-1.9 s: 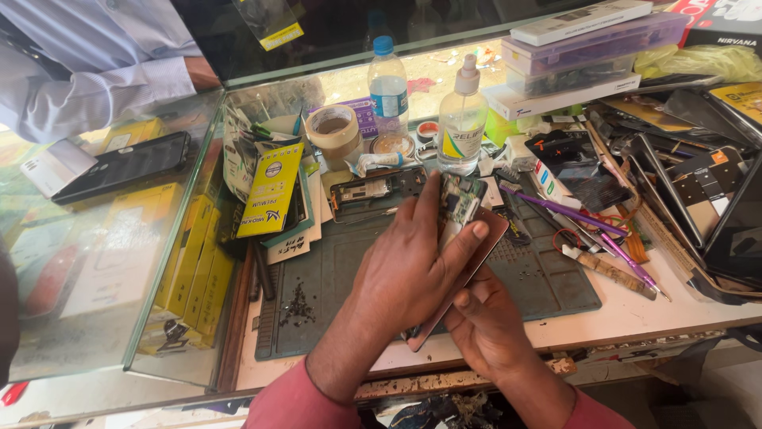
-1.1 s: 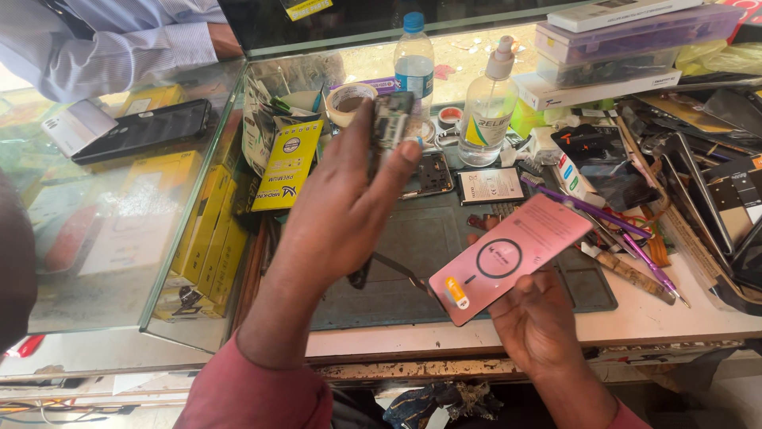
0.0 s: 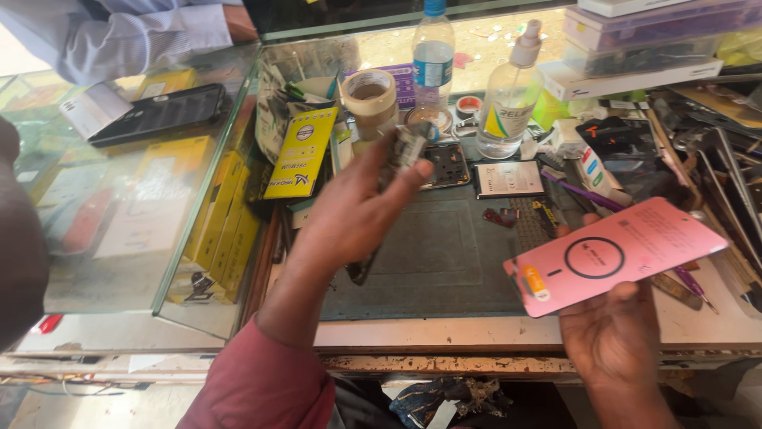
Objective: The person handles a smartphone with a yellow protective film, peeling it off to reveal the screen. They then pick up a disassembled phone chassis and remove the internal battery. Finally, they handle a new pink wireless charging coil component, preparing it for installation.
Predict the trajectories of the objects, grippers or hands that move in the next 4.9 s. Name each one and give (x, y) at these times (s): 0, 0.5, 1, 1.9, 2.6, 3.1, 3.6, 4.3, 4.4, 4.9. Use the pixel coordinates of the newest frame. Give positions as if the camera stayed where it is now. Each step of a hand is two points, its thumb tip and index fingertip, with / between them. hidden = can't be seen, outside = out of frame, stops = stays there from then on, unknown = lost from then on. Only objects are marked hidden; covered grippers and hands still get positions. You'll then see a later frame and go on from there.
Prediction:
disassembled phone chassis: (388, 191) (412, 231) (400, 229) (393, 229) (368, 216) stops
pink-backed phone screen with flex cable: (614, 255) (616, 262) (601, 259) (580, 266) (575, 262) (575, 261) (573, 260) (527, 230) (522, 229) (498, 225)
small yellow sticker: (535, 282) (541, 294) (540, 294) (552, 317) (558, 313) (557, 311) (563, 311) (540, 283) (535, 282) (519, 276)
left hand: (425, 165)/(386, 125) (446, 251)/(416, 185) (437, 247)/(414, 185) (431, 239)/(406, 188) (432, 239)/(408, 189) (433, 239)/(411, 189) (434, 238)/(415, 189) (473, 177)/(471, 172) (473, 175)/(479, 184) (464, 179)/(466, 189)
right hand: (629, 292)/(621, 227) (637, 298)/(620, 223) (633, 287)/(609, 218) (642, 273)/(583, 216) (639, 260)/(576, 218) (640, 259)/(575, 217) (643, 256)/(571, 215) (574, 208)/(513, 209) (565, 205)/(507, 208) (552, 252)/(526, 232)

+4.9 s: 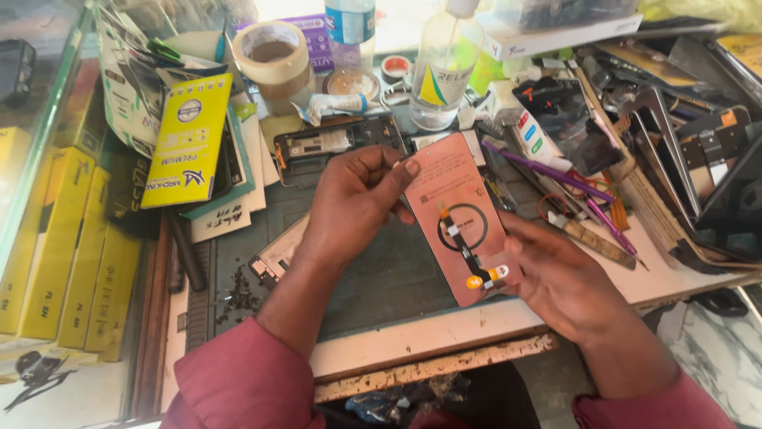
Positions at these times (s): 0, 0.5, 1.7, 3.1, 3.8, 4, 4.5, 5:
pink-backed phone screen with flex cable: (456, 218) (457, 206) (441, 200) (440, 198) (434, 198) (434, 198) (439, 203) (441, 210)
small yellow sticker: (486, 278) (492, 262) (481, 251) (483, 268) (585, 252) (609, 261) (611, 282) hidden
left hand: (415, 165)/(417, 176) (409, 158)/(417, 164) (468, 205)/(474, 201) (461, 193)/(468, 175) (450, 194)/(459, 174) (455, 194)/(464, 178) (457, 196)/(467, 179) (461, 202)/(472, 178)
right hand: (517, 244)/(483, 219) (525, 257)/(514, 227) (504, 259)/(492, 246) (488, 303)/(493, 289) (598, 261)/(614, 252) (624, 271)/(633, 258) (620, 288)/(619, 277) (589, 266)/(587, 243)

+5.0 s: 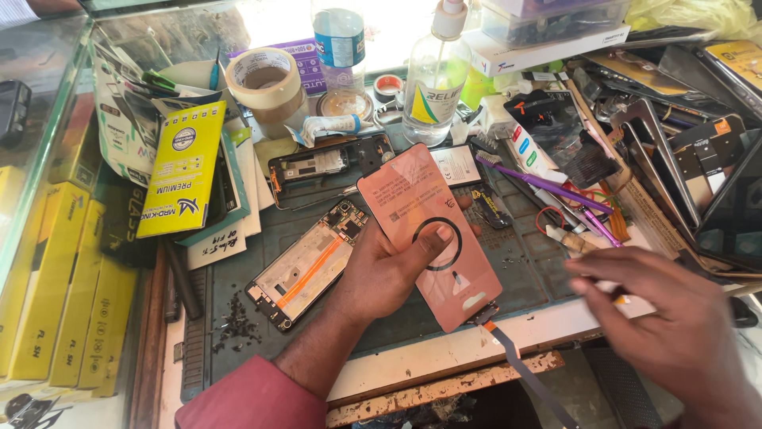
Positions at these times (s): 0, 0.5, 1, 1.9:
pink-backed phone screen with flex cable: (429, 236) (430, 231) (441, 227) (449, 284)
left hand: (447, 228)/(458, 202) (449, 228)/(463, 197) (370, 212)/(448, 200) (453, 243)/(497, 283)
right hand: (582, 288)/(578, 264) (511, 282)/(497, 263) (516, 261)/(503, 250) (567, 169)/(555, 164)

